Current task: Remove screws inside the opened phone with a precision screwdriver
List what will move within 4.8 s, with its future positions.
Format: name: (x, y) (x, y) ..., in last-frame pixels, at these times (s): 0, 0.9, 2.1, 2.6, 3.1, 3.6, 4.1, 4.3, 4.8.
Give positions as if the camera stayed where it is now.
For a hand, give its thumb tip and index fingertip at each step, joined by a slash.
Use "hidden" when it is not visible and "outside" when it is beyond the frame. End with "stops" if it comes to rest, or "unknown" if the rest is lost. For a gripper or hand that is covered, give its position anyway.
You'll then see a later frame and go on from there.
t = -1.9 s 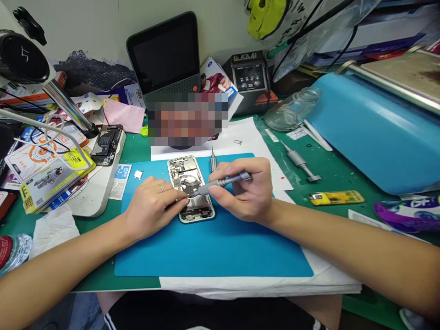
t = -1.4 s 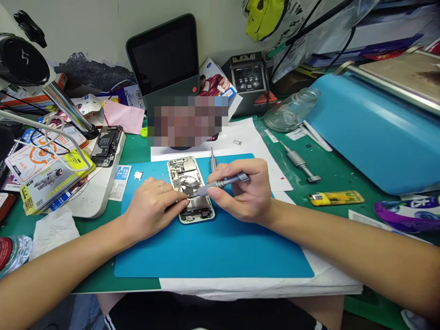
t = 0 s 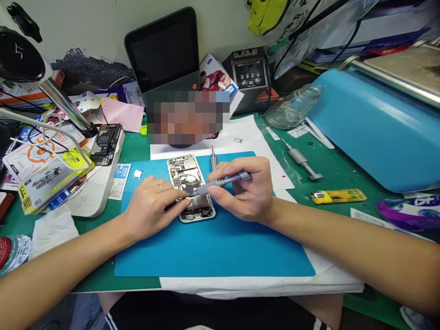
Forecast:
blue-grey precision screwdriver: (221, 182) (222, 179) (220, 177) (220, 177) (220, 176) (221, 174) (224, 178) (219, 199) (215, 204)
left hand: (189, 200)/(186, 198) (186, 196)/(185, 197) (187, 198)/(186, 199) (187, 200)/(187, 199) (187, 199)/(188, 196) (187, 197)/(187, 195) (177, 200)/(184, 192) (183, 206)/(194, 191) (184, 208)/(196, 191)
right hand: (206, 192)/(222, 177) (208, 188)/(224, 171) (207, 187)/(223, 158) (207, 187)/(223, 158) (209, 185)/(226, 158) (211, 182)/(228, 158) (215, 186)/(227, 162) (210, 206)/(217, 185) (208, 213)/(211, 199)

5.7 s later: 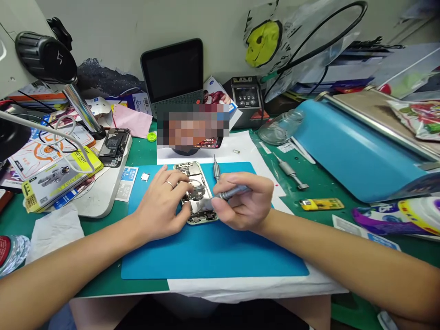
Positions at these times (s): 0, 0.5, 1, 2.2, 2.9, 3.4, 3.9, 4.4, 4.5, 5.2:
blue-grey precision screwdriver: (228, 194) (224, 192) (218, 201) (210, 210) hidden hidden hidden hidden hidden hidden
left hand: (188, 201)/(193, 196) (189, 205)/(179, 213) stops
right hand: (210, 199)/(222, 181) (209, 198)/(215, 179) (208, 206)/(210, 193) (213, 212)/(200, 204) (208, 221)/(195, 215) (213, 221)/(196, 213) (208, 219)/(196, 212) (206, 221)/(194, 215) (203, 224)/(193, 215) (207, 225)/(196, 216)

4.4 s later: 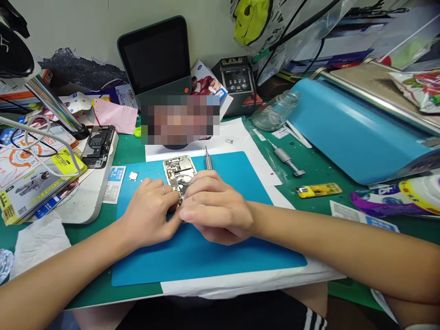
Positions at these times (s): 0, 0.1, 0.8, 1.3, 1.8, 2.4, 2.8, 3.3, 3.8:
left hand: (182, 207)/(170, 215) (182, 208)/(171, 215) (181, 207)/(171, 215) (182, 206)/(172, 214) (182, 206)/(170, 214) (182, 207)/(171, 214) (182, 205)/(171, 214) (182, 204)/(170, 214) (176, 200)/(169, 211)
right hand: (194, 223)/(179, 218) (191, 226)/(178, 218) (194, 227)/(181, 219) (199, 225)/(181, 220) (195, 218)/(181, 213) (198, 225)/(180, 214) (197, 218)/(181, 215) (214, 231)/(181, 218) (196, 213)/(181, 199)

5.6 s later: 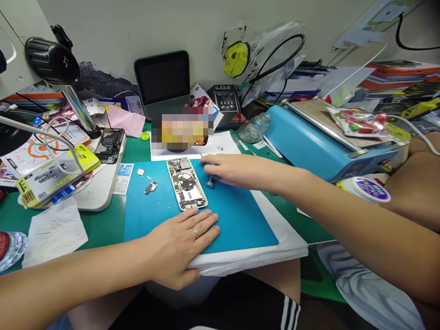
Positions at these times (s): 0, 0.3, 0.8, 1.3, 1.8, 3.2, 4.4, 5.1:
blue-grey precision screwdriver: hidden hidden (234, 171) (237, 174) (191, 196) (211, 165) (213, 168) (214, 167)
left hand: (203, 277)/(222, 231) (204, 277)/(221, 231) (204, 276)/(220, 231) (204, 276)/(221, 231) (204, 275)/(220, 232) (190, 192)/(190, 189) (189, 192)/(187, 195) (188, 191)/(187, 194)
right hand: (214, 176)/(208, 178) (219, 174)/(213, 179) (224, 174)/(223, 171) (224, 179)/(229, 169) (189, 201)/(186, 190) (209, 160)/(214, 147) (205, 172)/(214, 155) (206, 170)/(215, 154)

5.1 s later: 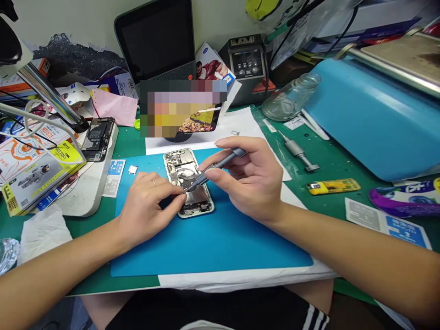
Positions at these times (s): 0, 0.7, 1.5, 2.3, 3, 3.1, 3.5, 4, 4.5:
blue-grey precision screwdriver: (215, 169) (215, 168) (213, 169) (219, 168) (210, 182) (209, 183) (205, 188) (200, 197) (198, 197)
left hand: (184, 195)/(183, 197) (184, 194)/(184, 197) (185, 194)/(185, 196) (176, 196)/(179, 197) (185, 203)/(181, 203) stops
right hand: (204, 172)/(216, 149) (204, 172)/(215, 150) (204, 174)/(215, 149) (208, 173)/(219, 142) (198, 193)/(200, 170) (198, 193)/(198, 171) (197, 199)/(194, 175) (203, 202)/(187, 185) (202, 206)/(187, 186)

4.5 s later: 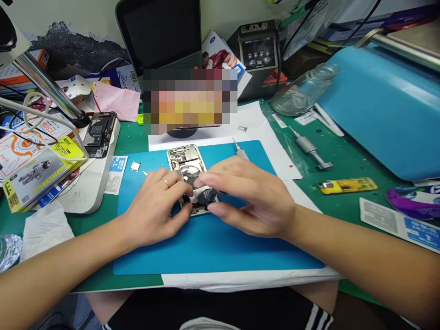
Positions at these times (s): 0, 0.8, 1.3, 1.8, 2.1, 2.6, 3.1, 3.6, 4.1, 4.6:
blue-grey precision screwdriver: (206, 196) (207, 194) (203, 195) (202, 197) (200, 198) (198, 201) (200, 200) (201, 200) (221, 182) (214, 187)
right hand: (209, 205)/(195, 184) (213, 194)/(196, 181) (208, 207)/(193, 187) (210, 205)/(194, 194) (209, 202)/(195, 196) (207, 204)/(195, 199) (213, 203)/(199, 200) (211, 202)/(197, 195) (218, 191)/(231, 165) (210, 193)/(211, 172)

